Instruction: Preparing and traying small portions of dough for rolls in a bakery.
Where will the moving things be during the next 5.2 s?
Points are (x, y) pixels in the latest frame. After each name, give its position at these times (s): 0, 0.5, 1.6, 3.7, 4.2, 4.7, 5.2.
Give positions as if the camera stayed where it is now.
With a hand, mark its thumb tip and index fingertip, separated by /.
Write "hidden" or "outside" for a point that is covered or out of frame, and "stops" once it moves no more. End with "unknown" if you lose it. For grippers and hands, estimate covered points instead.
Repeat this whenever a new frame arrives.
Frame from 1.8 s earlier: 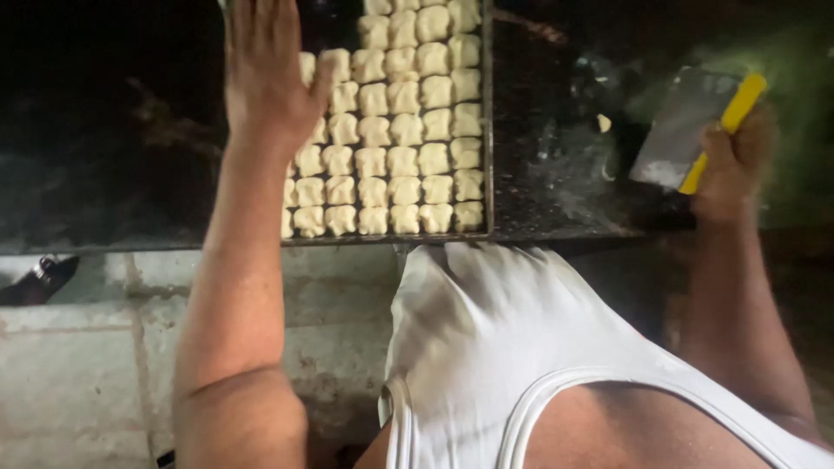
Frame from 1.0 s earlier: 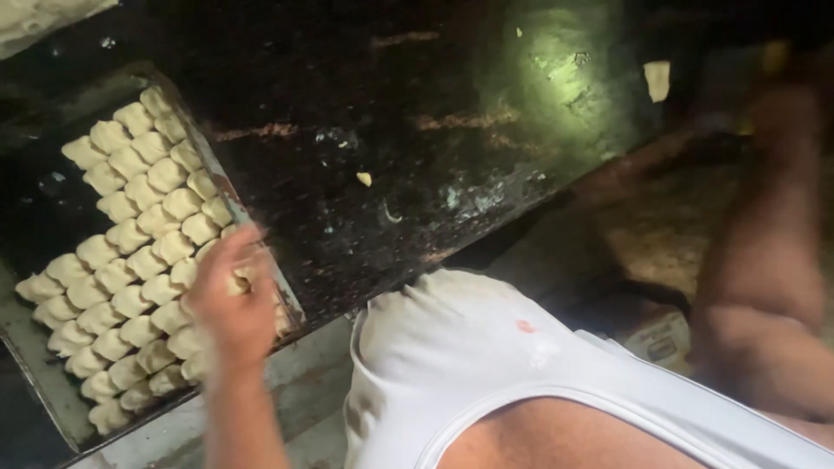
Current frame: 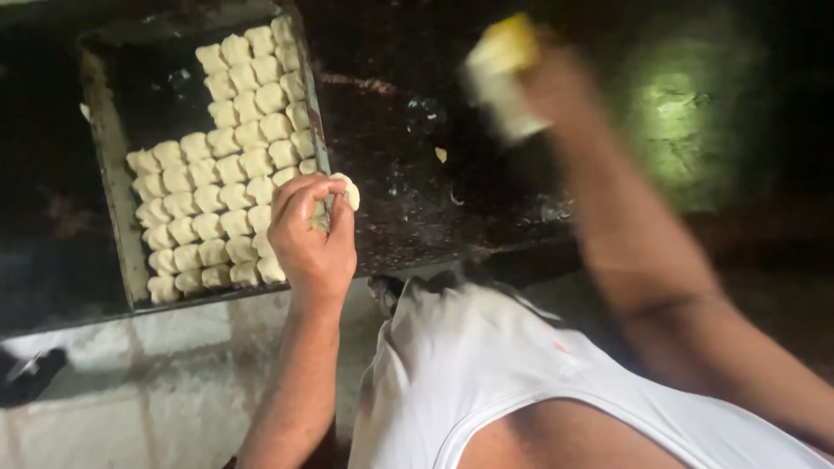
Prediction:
metal dough scraper with yellow handle: (506, 78) (659, 180) (445, 178) hidden hidden hidden (667, 118)
small lump of dough: (344, 191) hidden (470, 208) hidden hidden hidden outside
left hand: (341, 195)/(337, 186) (197, 239)/(189, 239) (426, 234)/(432, 223) (387, 221)/(364, 203) (385, 223)/(363, 206) (391, 220)/(372, 207) (371, 248)/(352, 231)
right hand: (494, 86)/(502, 57) (665, 176)/(664, 158) (470, 162)/(475, 149) unknown

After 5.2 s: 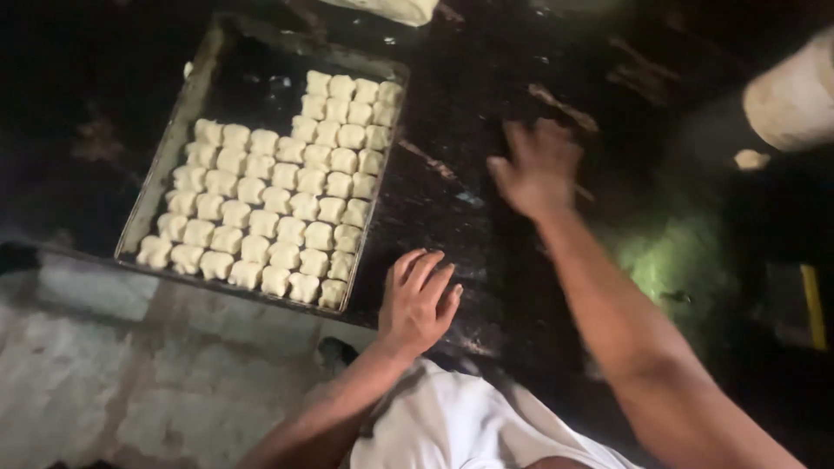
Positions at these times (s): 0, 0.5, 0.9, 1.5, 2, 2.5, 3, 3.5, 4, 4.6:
large slab of dough: (384, 8) (384, 8) (384, 8) (384, 8) (384, 8) (384, 8) outside (704, 123) (685, 235) (670, 235)
left hand: (457, 289)/(449, 267) (425, 298)/(421, 272) (401, 289)/(399, 269) (391, 277)/(391, 257) (338, 269)/(336, 245) (284, 276)/(280, 256) (294, 260)/(290, 240) (315, 245)/(310, 235) (351, 242)/(353, 232) (409, 265)/(412, 244)
right hand: (494, 169)/(517, 125) (615, 239)/(644, 219) (489, 302)/(498, 261) (542, 224)/(573, 192) (662, 305)/(684, 284) (477, 28)/(496, 14) outside (487, 42)/(509, 10) (707, 210)/(744, 187) (708, 194)/(718, 179)

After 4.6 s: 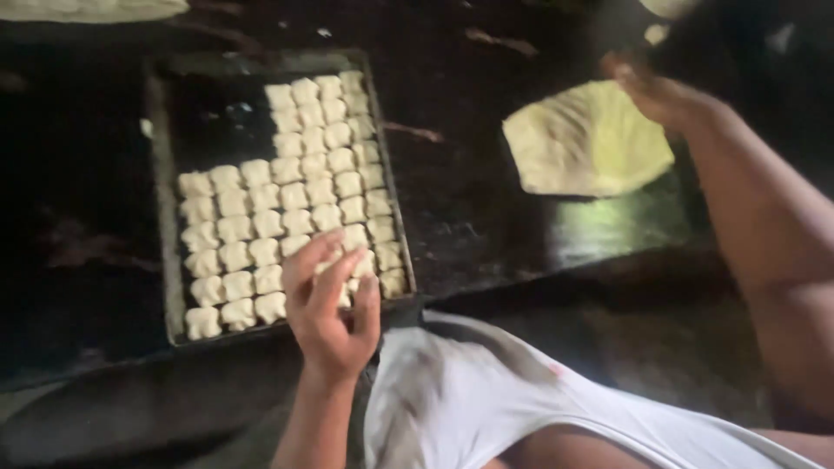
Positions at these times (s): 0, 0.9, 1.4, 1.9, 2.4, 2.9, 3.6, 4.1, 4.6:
large slab of dough: (588, 139) (556, 145) (535, 144) (549, 142) (534, 132) (565, 125) (563, 152) (546, 138) (552, 148)
left hand: (360, 270)/(354, 248) (461, 213)/(462, 195) (564, 113)/(554, 53) (571, 109)/(567, 65) (525, 138)/(518, 100) (553, 202)/(543, 159) (503, 165)/(474, 136) (483, 165)/(456, 139) (475, 162)/(450, 141)
right hand: (605, 89)/(607, 72) (467, 152)/(467, 104) (476, 116)/(462, 81) (566, 103)/(571, 50) (594, 129)/(594, 106) (586, 181)/(586, 139) (549, 145)/(538, 158) (547, 92)/(556, 62) (518, 97)/(500, 62)

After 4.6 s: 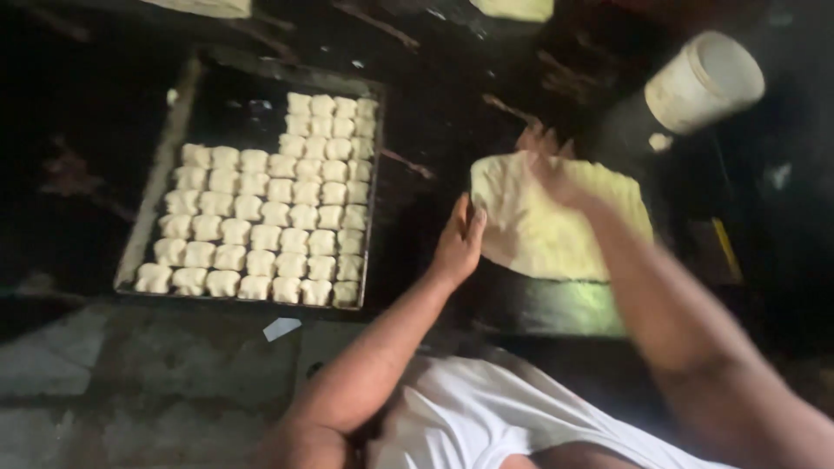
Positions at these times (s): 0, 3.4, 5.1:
large slab of dough: (560, 216) (614, 214) (552, 178)
left hand: (485, 210)/(468, 191) (626, 276)/(614, 238) (531, 216)/(496, 176)

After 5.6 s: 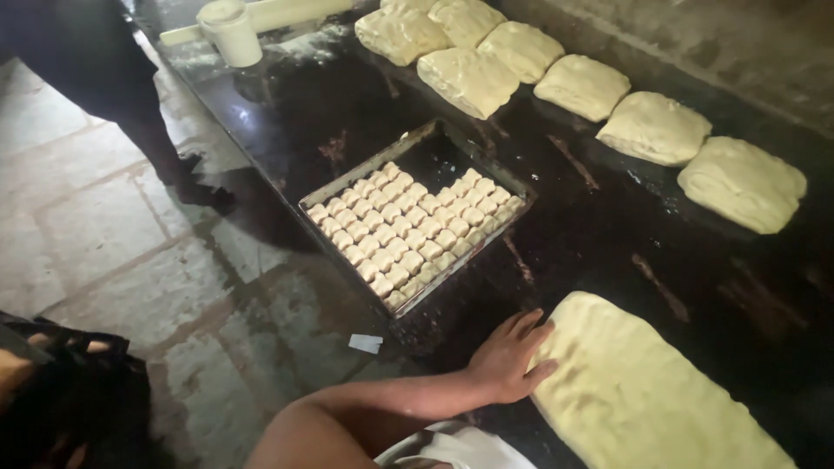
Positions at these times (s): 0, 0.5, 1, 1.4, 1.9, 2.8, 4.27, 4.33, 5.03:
large slab of dough: (645, 397) (598, 407) (564, 403) (556, 388) (552, 392) (555, 380) (561, 382) (559, 392) (578, 398)
left hand: (553, 367)/(549, 322) (502, 353)/(503, 314) (482, 353)/(488, 316) (468, 337)/(479, 301) (448, 324)/(469, 290) (428, 323)/(438, 285) (432, 322)/(442, 293) (431, 321)/(441, 293) (442, 323)/(453, 297)
right hand: (693, 337)/(716, 313) (622, 444)/(670, 426) (561, 343)/(598, 319) (504, 318)/(529, 286) (450, 370)/(475, 341) (608, 382)/(644, 374) (504, 365)/(495, 384) (492, 366)/(499, 387) outside

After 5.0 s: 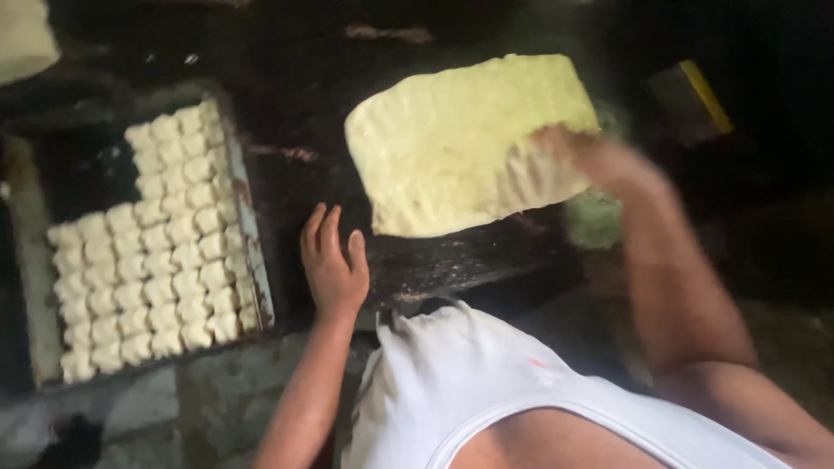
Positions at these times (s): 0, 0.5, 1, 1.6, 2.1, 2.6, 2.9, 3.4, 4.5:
metal dough scraper with yellow handle: (691, 103) (628, 136) (557, 173) (373, 119) (446, 167) (462, 159) (427, 120) (457, 182) (489, 191)
large slab of dough: (473, 143) (478, 164) stops
left hand: (353, 235)/(332, 210) (404, 227)/(373, 206) (352, 297)/(330, 271) (198, 376)/(184, 348) (169, 384)/(144, 358) (186, 367)/(166, 340) (192, 353)/(176, 328) (210, 346)/(196, 314) (313, 296)/(309, 285)

